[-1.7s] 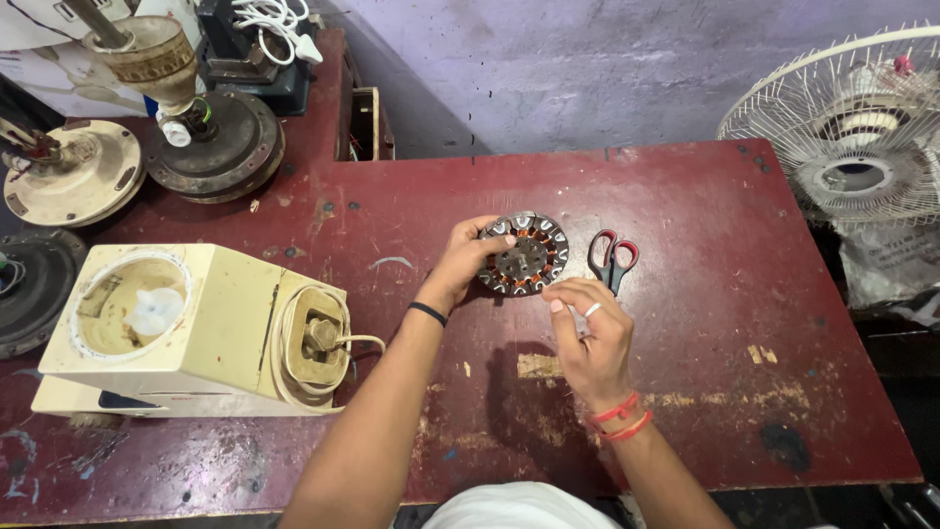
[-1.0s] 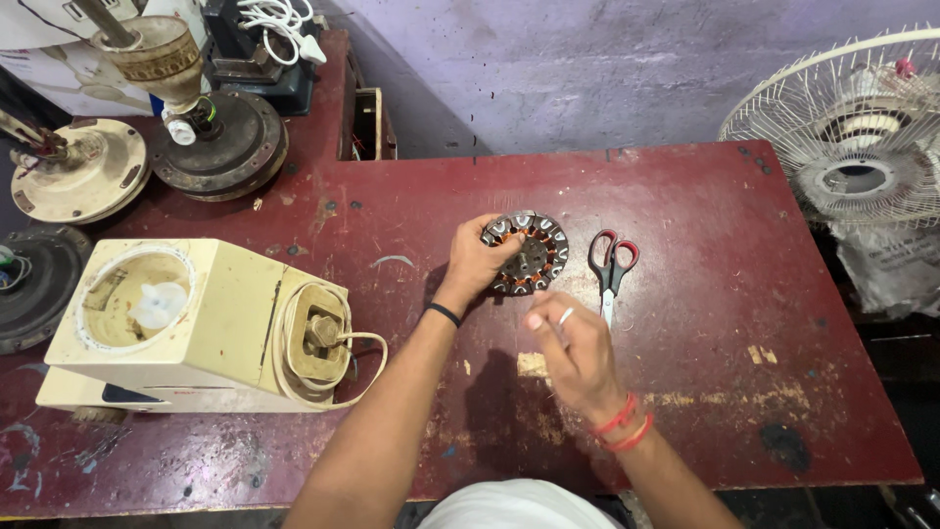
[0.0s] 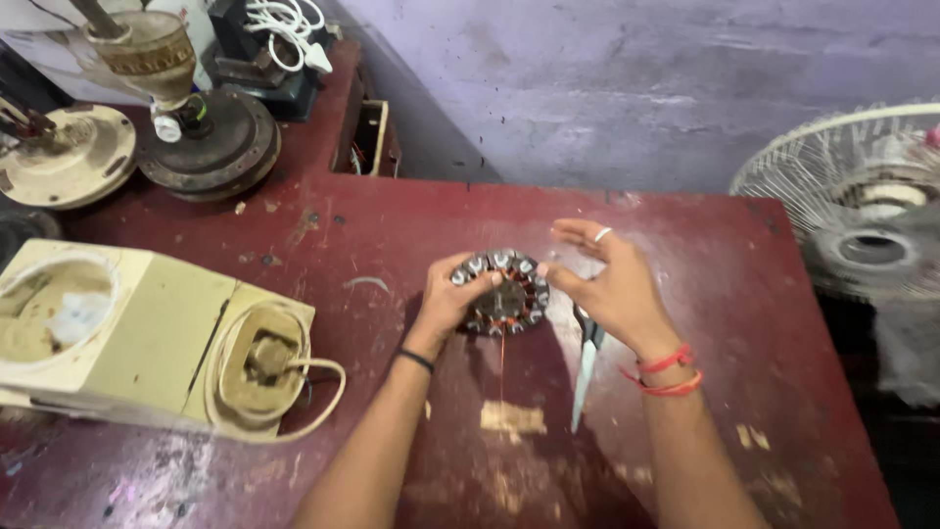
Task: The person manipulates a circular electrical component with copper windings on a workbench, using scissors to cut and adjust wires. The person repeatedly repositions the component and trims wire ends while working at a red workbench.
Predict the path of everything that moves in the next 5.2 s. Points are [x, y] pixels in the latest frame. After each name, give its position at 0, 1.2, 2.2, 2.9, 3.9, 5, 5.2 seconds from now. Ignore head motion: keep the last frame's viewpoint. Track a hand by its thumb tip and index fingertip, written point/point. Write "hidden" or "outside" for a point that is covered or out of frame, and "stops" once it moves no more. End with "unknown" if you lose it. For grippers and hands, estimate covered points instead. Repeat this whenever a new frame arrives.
left hand: [496, 277]/[496, 268] [501, 280]/[501, 272] [479, 278]/[502, 260] [493, 278]/[503, 261] [499, 270]/[511, 252] [495, 269]/[501, 279] [496, 270]/[503, 274]
right hand: [545, 269]/[558, 226] [513, 277]/[510, 247] [494, 327]/[524, 323] [529, 251]/[534, 257] [525, 285]/[526, 267] [538, 327]/[541, 334] [541, 340]/[547, 348]

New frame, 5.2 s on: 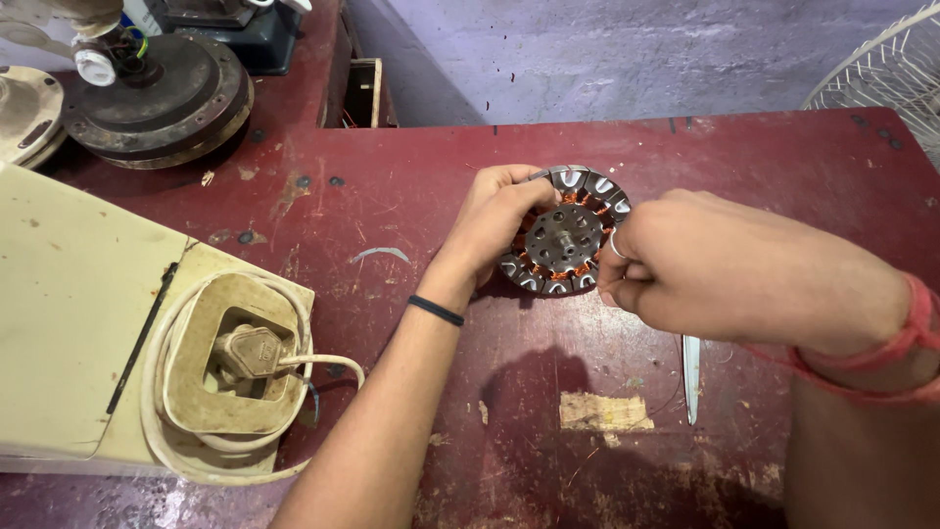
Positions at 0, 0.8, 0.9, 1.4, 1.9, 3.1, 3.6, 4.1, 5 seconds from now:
left hand: [550, 192]/[560, 199] [568, 221]/[576, 169] [567, 221]/[575, 170] [571, 210]/[574, 163] [573, 203]/[569, 169] [588, 237]/[581, 229] [584, 218]/[574, 220] [556, 213]/[586, 187] [564, 176]/[564, 162]
right hand: [644, 287]/[655, 301] [541, 367]/[514, 337] [549, 373]/[516, 340] [533, 410]/[526, 393] [545, 423]/[528, 401] [617, 194]/[635, 232] [634, 234]/[643, 222] [622, 170]/[620, 154] [643, 200]/[614, 180]

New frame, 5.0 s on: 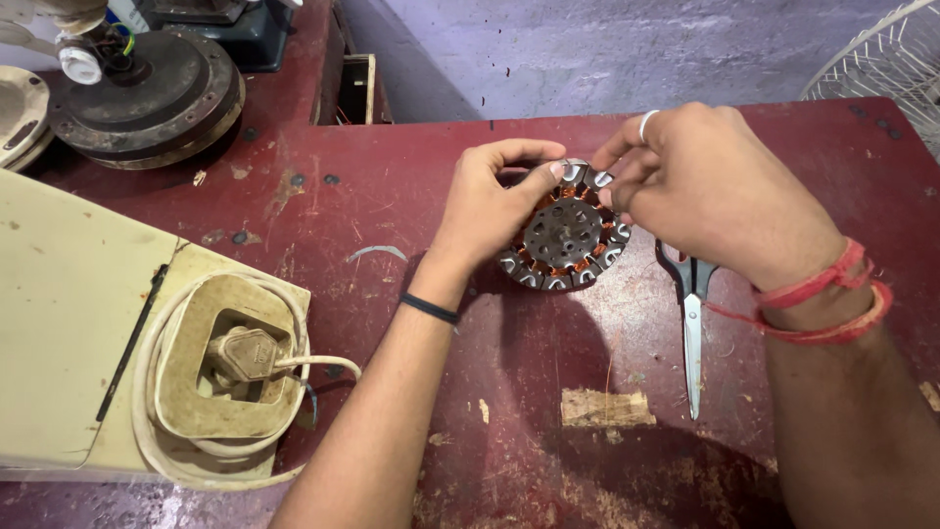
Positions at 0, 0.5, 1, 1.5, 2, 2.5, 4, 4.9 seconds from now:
left hand: [560, 169]/[560, 154] [551, 171]/[559, 173] [554, 182]/[564, 184] [551, 188]/[556, 204] [560, 199]/[568, 197] [566, 203]/[568, 166] [554, 200]/[556, 163] [546, 194]/[541, 176]
right hand: [640, 192]/[610, 172] [610, 174]/[604, 163] [631, 185]/[608, 187] [611, 205]/[603, 207] [613, 216]/[606, 214] [540, 378]/[569, 373] [582, 185]/[570, 151] [555, 193]/[560, 156]

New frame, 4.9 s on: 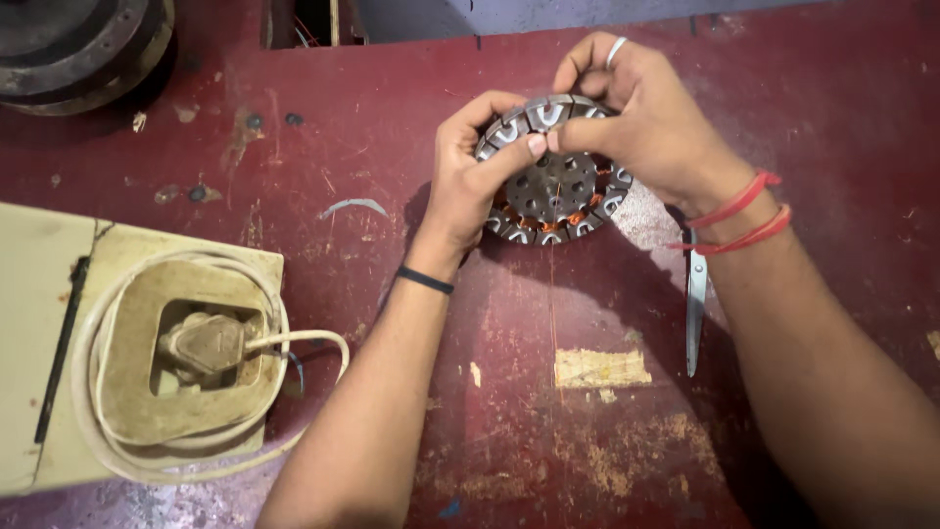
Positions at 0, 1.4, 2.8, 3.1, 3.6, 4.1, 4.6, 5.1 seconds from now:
round motor stator with copper windings: [552, 173] [621, 103] [625, 96] [623, 114] [624, 105] [596, 131] [600, 133] [605, 132]
left hand: [541, 143]/[535, 120] [561, 65]/outside [632, 101]/[631, 66] [632, 102]/[611, 89] [638, 50]/outside [568, 71]/[603, 55] [574, 75]/[584, 95] [577, 81]/[589, 85]
right hand: [551, 141]/[557, 95] [639, 157]/[630, 175] [892, 483]/[778, 495] [821, 82]/[754, 121] [677, 39]/[648, 70] [669, 94]/[650, 101] [668, 142]/[639, 151] [709, 248]/[676, 259]

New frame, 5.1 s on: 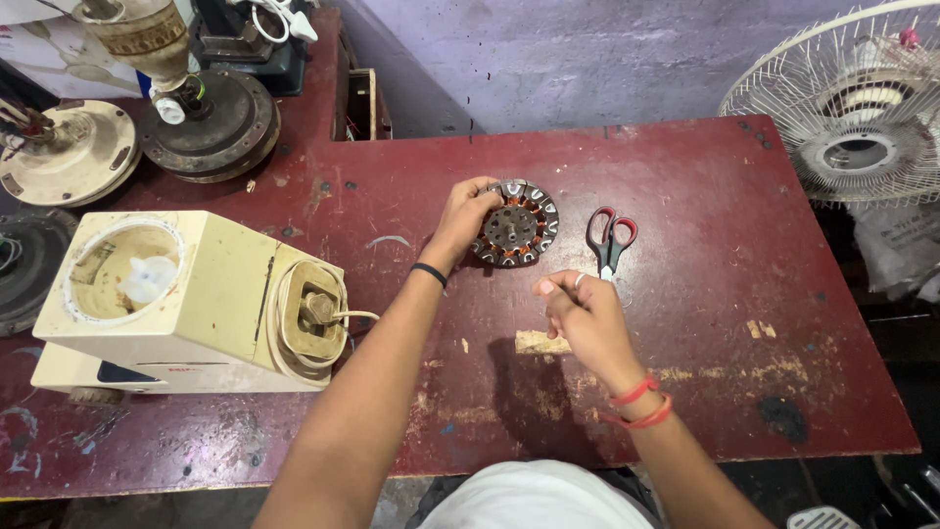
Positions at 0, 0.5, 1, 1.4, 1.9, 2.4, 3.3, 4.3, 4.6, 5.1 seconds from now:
left hand: [497, 199]/[505, 199] [515, 214]/[506, 187] [515, 211]/[502, 194] [517, 211]/[508, 199] [522, 212]/[512, 180] [518, 213]/[508, 180] [512, 204]/[504, 184] [513, 199]/[509, 178] [512, 201]/[508, 184] [504, 181]/[505, 197]
right hand: [544, 287]/[533, 291] [522, 282]/[515, 295] [531, 290]/[532, 300] [525, 299]/[527, 304] [526, 308]/[531, 312] [542, 324]/[540, 327] [535, 336]/[532, 362] [505, 282]/[506, 297] [499, 391]/[504, 399] [591, 302]/[623, 283]

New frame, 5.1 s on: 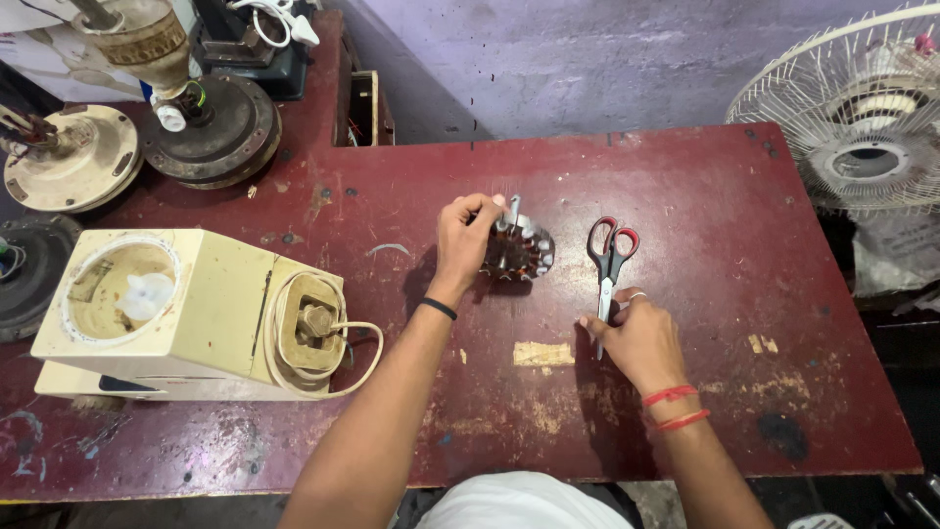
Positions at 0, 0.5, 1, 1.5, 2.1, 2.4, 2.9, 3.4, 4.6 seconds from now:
round motor stator with copper windings: [514, 247] [498, 282] [501, 290] [506, 293] [510, 289] [520, 271] [521, 255] [513, 248] [510, 240]
scissors with red and black handles: [607, 278] [609, 269] [583, 225] [568, 213] [562, 198] [586, 177] [622, 234] [593, 218] [598, 223]
left hand: [500, 199]/[502, 214] [484, 245]/[479, 244] [490, 248]/[484, 252] [496, 248]/[489, 250] [498, 240]/[492, 243] [492, 221]/[494, 227] [497, 199]/[498, 229] [487, 192]/[489, 217] [512, 221]/[509, 207]
right hand: [587, 320]/[621, 301] [596, 305]/[594, 309] [532, 256]/[534, 256] [522, 253]/[535, 259] [524, 241]/[534, 242] [540, 217]/[547, 217] [553, 247]/[551, 242] [538, 224]/[537, 219] [540, 218]/[543, 216]

